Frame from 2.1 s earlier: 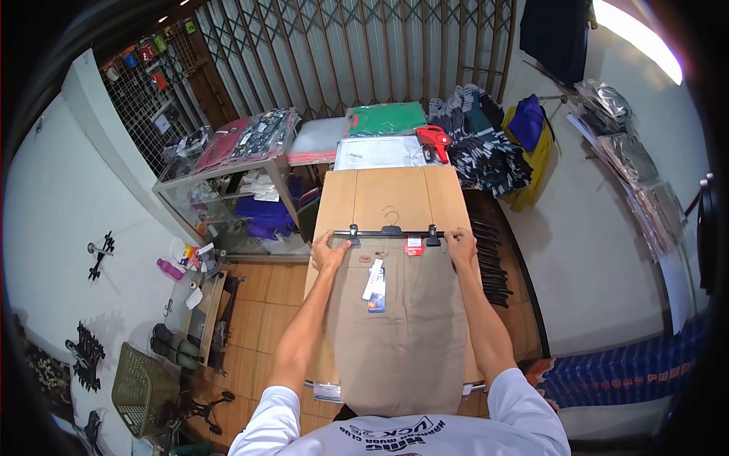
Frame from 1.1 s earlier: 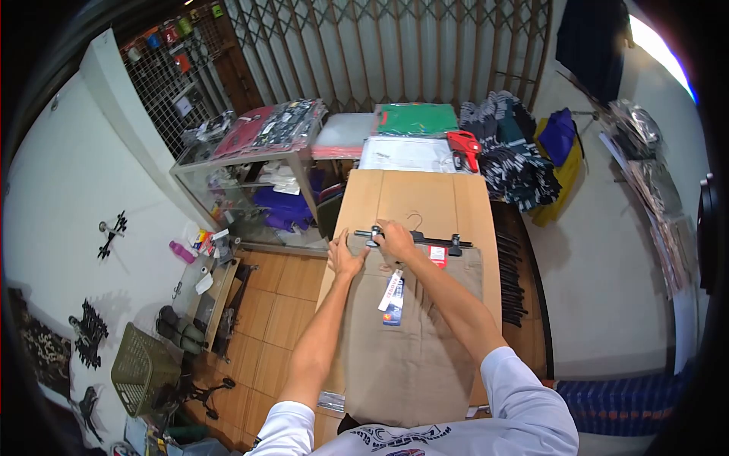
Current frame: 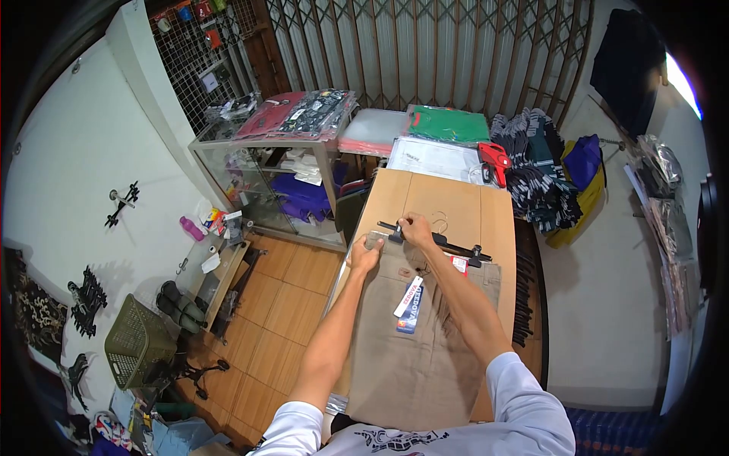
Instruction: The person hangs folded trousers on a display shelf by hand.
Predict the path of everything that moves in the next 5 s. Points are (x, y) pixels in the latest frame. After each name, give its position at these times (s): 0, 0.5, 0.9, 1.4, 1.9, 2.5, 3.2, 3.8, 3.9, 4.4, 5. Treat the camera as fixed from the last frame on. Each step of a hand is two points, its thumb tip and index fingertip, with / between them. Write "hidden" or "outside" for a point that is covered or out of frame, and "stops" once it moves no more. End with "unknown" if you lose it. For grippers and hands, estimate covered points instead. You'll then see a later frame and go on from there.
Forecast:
khaki trousers with hang tags: (419, 336) (419, 338) (418, 340) (422, 344) (434, 344) (436, 346) (435, 345) (434, 344) (434, 345) (424, 340) (420, 353)
left hand: (382, 240)/(376, 237) (382, 243)/(370, 235) (381, 245)/(367, 234) (456, 236)/(451, 226) (490, 223)/(474, 239) (490, 215)/(473, 227) (491, 218)/(477, 229) (494, 230)/(479, 241) (492, 231)/(477, 242) (392, 243)/(371, 227) (375, 251)/(371, 249)
right hand: (400, 219)/(402, 221) (413, 234)/(416, 222) (483, 275)/(509, 265) (481, 277)/(491, 264) (483, 272)/(486, 268) (485, 272)/(487, 271) (485, 270)/(486, 267) (485, 269)/(488, 266) (486, 269)/(490, 265) (479, 275)/(488, 265) (498, 287)/(499, 283)

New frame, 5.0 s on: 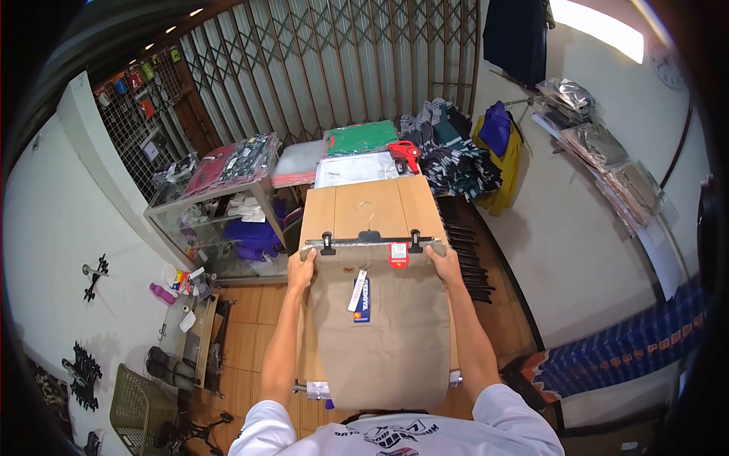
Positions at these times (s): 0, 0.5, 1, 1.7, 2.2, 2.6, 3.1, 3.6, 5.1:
khaki trousers with hang tags: (380, 325) (370, 377) outside hidden hidden hidden hidden hidden hidden
black clip hanger: (369, 237) (364, 316) (464, 455) hidden hidden hidden hidden hidden hidden
left hand: (314, 249)/(312, 250) (298, 322)/(296, 318) (379, 439)/(382, 428) unknown
right hand: (427, 247)/(428, 245) (448, 342)/(453, 335) outside unknown

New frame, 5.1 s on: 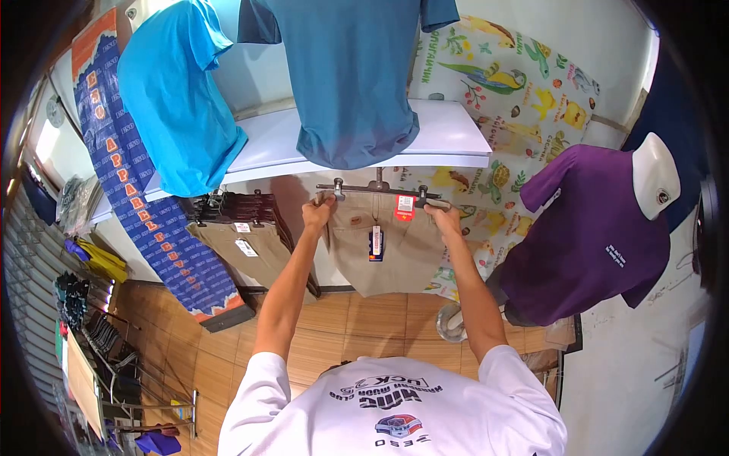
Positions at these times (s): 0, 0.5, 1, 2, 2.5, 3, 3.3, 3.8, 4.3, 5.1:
khaki trousers with hang tags: (383, 241) (380, 240) (376, 219) (376, 219) (376, 219) (376, 219) (376, 219) hidden hidden hidden
clear plastic zip bag: hidden hidden hidden hidden hidden (88, 200) (88, 200) (88, 200) (87, 201) (93, 216)
folded plain khaki trousers: hidden hidden hidden hidden hidden (88, 198) (88, 198) (88, 198) (87, 199) (90, 213)
left hand: (333, 196)/(327, 201) (326, 212)/(322, 213) (305, 315)/(307, 319) (217, 407)/(222, 407) (207, 419)/(210, 418) (167, 386)/(167, 386) (124, 338)/(126, 338) (82, 264)/(84, 262) (79, 241)/(80, 238) (78, 229)/(83, 231)
right hand: (425, 207)/(431, 200) (426, 219)/(430, 215) (432, 298)/(434, 300) (245, 346)/(246, 347) (218, 338)/(221, 340) (185, 323)/(186, 325) (133, 299)/(135, 299) (88, 219)/(91, 217) (88, 199)/(92, 203) (92, 211)/(97, 205)

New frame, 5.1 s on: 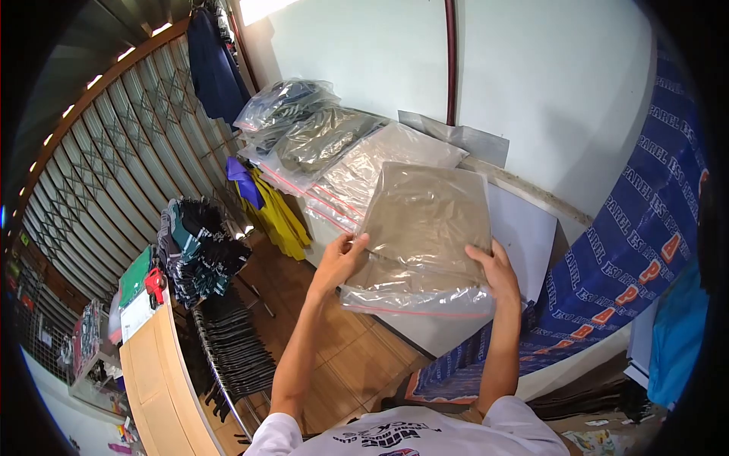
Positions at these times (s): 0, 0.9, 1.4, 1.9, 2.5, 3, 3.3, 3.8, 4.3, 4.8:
clear plastic zip bag: (424, 237) (282, 409) outside outside outside (169, 433) (166, 424) (160, 430) stops
folded plain khaki trousers: (425, 227) (273, 408) outside outside outside (158, 433) stops
left hand: (364, 237)/(363, 240) (258, 444)/(248, 436) outside outside outside (161, 448)/(156, 446) (157, 439)/(151, 435) outside/(155, 455) outside outside
right hand: (469, 250)/(469, 234) (322, 410)/(311, 385) outside outside outside/(196, 445) (184, 448)/(179, 429) (178, 438)/(178, 421) outside/(201, 448) outside/(199, 452) (195, 455)/outside

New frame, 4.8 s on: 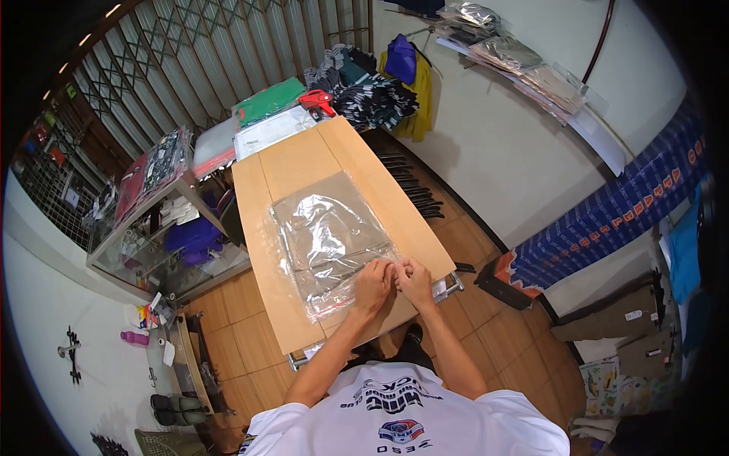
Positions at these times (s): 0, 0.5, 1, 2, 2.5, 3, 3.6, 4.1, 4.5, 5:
folded plain khaki trousers: (330, 235) (330, 235) (330, 235) (330, 235) (330, 235) (330, 235) (331, 238) (338, 238) (347, 273) (347, 278)
left hand: (391, 267)/(390, 265) (389, 263)/(386, 262) (381, 275)/(379, 268) (341, 276)/(331, 266) (330, 297)/(324, 288) (289, 249)/(279, 241) (307, 240)/(292, 224) (293, 213)/(276, 204) (292, 215)/(277, 207) (273, 206)/(269, 209)
right hand: (397, 265)/(397, 267) (399, 264)/(400, 268) (394, 270)/(397, 273) (381, 283)/(388, 284) (380, 283)/(387, 285) (380, 284)/(388, 287) (352, 289)/(350, 282) (354, 284)/(348, 273) (372, 325)/(367, 315) (366, 325)/(368, 305)

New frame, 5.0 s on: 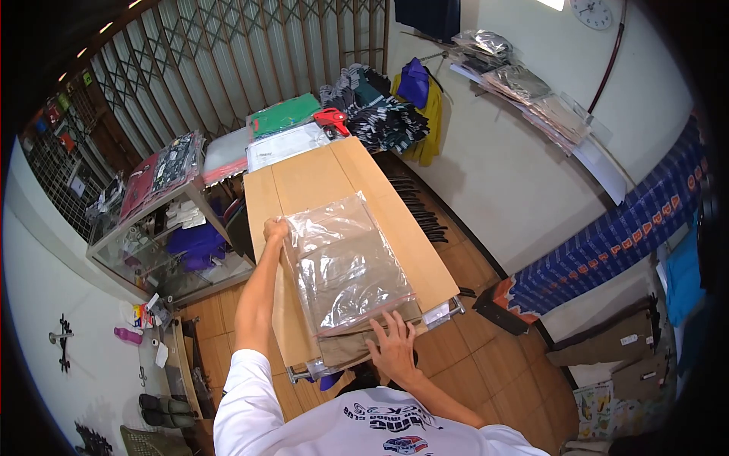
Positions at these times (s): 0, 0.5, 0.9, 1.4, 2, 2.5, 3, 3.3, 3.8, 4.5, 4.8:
clear plastic zip bag: (346, 262) (332, 233) (287, 183) (191, 403) (171, 423) (139, 376) (146, 300) (159, 260) (175, 195) (208, 128) (219, 128)
left hand: (284, 220)/(279, 223) (266, 153)/(268, 157) (189, 126)/(199, 126) (102, 386)/(113, 387) (111, 414)/(119, 416) (98, 367)/(105, 369) (118, 294)/(121, 294) (136, 249)/(139, 248) (160, 183)/(164, 184) (193, 116)/(196, 116) (197, 109)/(198, 110)
right hand: (371, 342)/(375, 323) (366, 344)/(372, 318) (366, 347)/(373, 319) (307, 347)/(296, 341) (204, 385)/(204, 379) (157, 323)/(158, 328) (169, 255)/(171, 261) (186, 222)/(188, 227) (196, 173)/(197, 176) (235, 97)/(236, 99) (236, 94)/(242, 88)

